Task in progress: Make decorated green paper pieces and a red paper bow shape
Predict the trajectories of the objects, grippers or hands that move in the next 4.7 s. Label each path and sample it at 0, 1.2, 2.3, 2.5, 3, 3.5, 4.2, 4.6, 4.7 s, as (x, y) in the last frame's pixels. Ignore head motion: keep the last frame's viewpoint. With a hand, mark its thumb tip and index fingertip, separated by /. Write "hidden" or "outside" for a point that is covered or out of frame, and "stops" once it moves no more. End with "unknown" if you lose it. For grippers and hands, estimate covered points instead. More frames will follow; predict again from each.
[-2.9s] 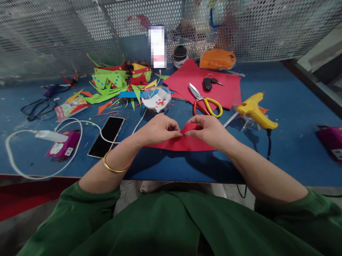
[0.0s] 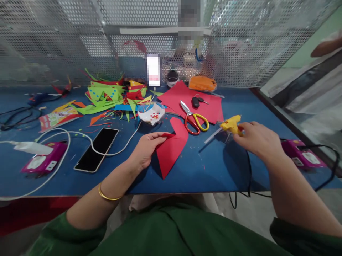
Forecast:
folded red paper bow shape: (172, 147) (164, 144) (166, 148) stops
yellow hot glue gun: (233, 126) (177, 142) stops
left hand: (168, 138)/(170, 134) (161, 132)/(165, 130) (164, 134)/(168, 132) stops
right hand: (234, 134)/(237, 133) (180, 151)/(180, 145) (180, 150)/(184, 148) (179, 149)/(184, 147) (180, 149)/(185, 148) (180, 147)/(185, 147) (180, 148)/(186, 148) stops

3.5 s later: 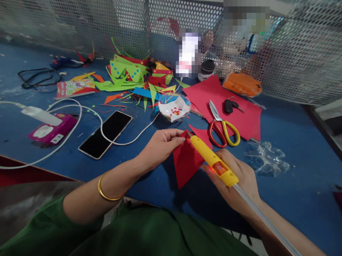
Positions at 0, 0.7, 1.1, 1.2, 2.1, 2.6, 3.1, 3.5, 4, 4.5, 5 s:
folded red paper bow shape: (186, 157) (186, 157) (186, 157) (186, 157) (194, 154) (196, 158) (191, 160) (200, 154) (204, 162) stops
yellow hot glue gun: (214, 161) (214, 161) (212, 162) (214, 163) (278, 150) (327, 184) stops
left hand: (189, 139)/(193, 138) (188, 139)/(194, 136) (190, 139)/(193, 136) (188, 139)/(193, 136) (194, 142)/(195, 137) (193, 142)/(192, 136) (182, 141)/(186, 142) (190, 142)/(188, 149) (203, 149)/(197, 155) (200, 155)/(194, 157) (199, 158)/(192, 159)
right hand: (206, 163)/(212, 164) (205, 163)/(213, 165) (203, 165)/(211, 167) (203, 165)/(212, 167) (269, 154)/(277, 156) (246, 154)/(245, 141) (218, 141)/(210, 142) (208, 141)/(213, 134) (206, 145)/(210, 136) (202, 145)/(210, 135) (203, 144)/(210, 132)

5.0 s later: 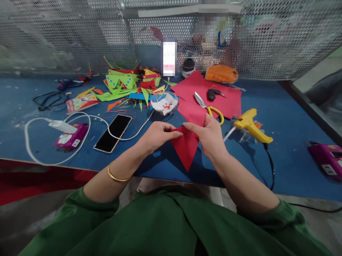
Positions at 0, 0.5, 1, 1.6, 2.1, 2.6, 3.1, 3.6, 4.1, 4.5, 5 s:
folded red paper bow shape: (188, 136) (188, 136) (187, 136) (185, 136) (183, 137) (181, 136) (180, 136) (177, 136) (173, 135) (172, 139) (176, 149)
yellow hot glue gun: (250, 124) (250, 124) (250, 124) (250, 124) (250, 124) (250, 124) (250, 124) (250, 124) (250, 122) (250, 122) (268, 126)
left hand: (184, 134)/(180, 137) (183, 132)/(181, 137) (183, 129)/(181, 137) (181, 129)/(179, 135) (180, 129)/(179, 133) (185, 127)/(182, 131) (185, 129)/(180, 133) (183, 129)/(177, 133) (179, 128)/(173, 130) (178, 133)/(172, 135) (184, 146)/(173, 145)
right hand: (184, 122)/(189, 114) (184, 122)/(189, 114) (184, 122)/(189, 116) (183, 123)/(187, 116) (183, 122)/(187, 117) (186, 121)/(188, 119) (185, 122)/(188, 121) (184, 122)/(185, 121) (241, 130)/(262, 124) (242, 133)/(259, 126) (220, 127)/(225, 115)

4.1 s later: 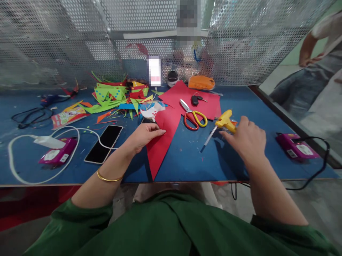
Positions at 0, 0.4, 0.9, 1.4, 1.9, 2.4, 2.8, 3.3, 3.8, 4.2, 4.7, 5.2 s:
folded red paper bow shape: (163, 139) (163, 143) (167, 151) (171, 151) (171, 149) (173, 148) (172, 148) (172, 146) (172, 146) stops
yellow hot glue gun: (227, 122) (228, 122) (242, 123) stops
left hand: (168, 132)/(163, 134) (168, 136)/(163, 140) (174, 148)/(164, 148) (166, 145)/(165, 145) (161, 138)/(161, 136) (174, 165)/(174, 149) (165, 158)/(166, 153) (170, 153)/(171, 152) (167, 154)/(169, 153) (168, 154)/(171, 153) (171, 153)/(173, 153) (172, 153)/(173, 154)
right hand: (222, 129)/(237, 122) (223, 131)/(236, 124) (202, 127)/(205, 117) (176, 141)/(177, 137) (181, 139)/(185, 135) (182, 148)/(181, 142) (183, 154)/(180, 151) (180, 152)/(176, 152) (177, 153)/(173, 151) (182, 154)/(178, 152) (198, 152)/(196, 153) (185, 152)/(183, 154)

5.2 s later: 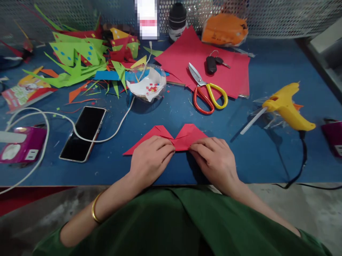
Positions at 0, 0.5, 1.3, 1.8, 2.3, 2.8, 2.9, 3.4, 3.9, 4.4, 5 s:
left hand: (175, 149)/(176, 150) (175, 147)/(175, 149) (176, 145)/(175, 149) (176, 145)/(172, 149) (180, 146)/(180, 146) (186, 159)/(188, 148) (190, 162)/(189, 148) (194, 168)/(197, 147) stops
right hand: (192, 148)/(190, 149) (190, 146)/(192, 149) (191, 144)/(195, 149) (193, 143)/(196, 148) (194, 144)/(199, 148) (200, 143)/(204, 148) (201, 143)/(206, 148) (206, 144)/(212, 147) (212, 143)/(217, 147) (223, 144)/(224, 140) (204, 167)/(209, 144)

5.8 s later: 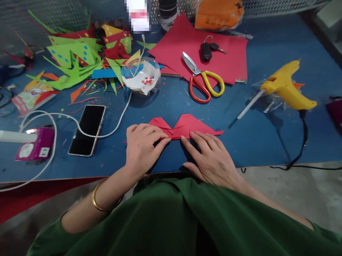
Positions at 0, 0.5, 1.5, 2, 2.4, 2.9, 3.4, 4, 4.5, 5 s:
left hand: (169, 136)/(168, 139) (164, 135)/(162, 140) (156, 137)/(150, 141) (153, 138)/(147, 144) (153, 138)/(146, 143) (139, 140)/(132, 145) (122, 143)/(122, 147) (155, 162)/(150, 143) (160, 162)/(160, 146) (181, 175)/(172, 140)
right hand: (183, 162)/(183, 138) (179, 165)/(181, 139) (170, 165)/(171, 139) (166, 165)/(165, 141) (160, 163)/(160, 141) (161, 162)/(158, 141) (162, 161)/(159, 141) (166, 158)/(159, 141) (166, 158)/(161, 141) (211, 147)/(213, 134)

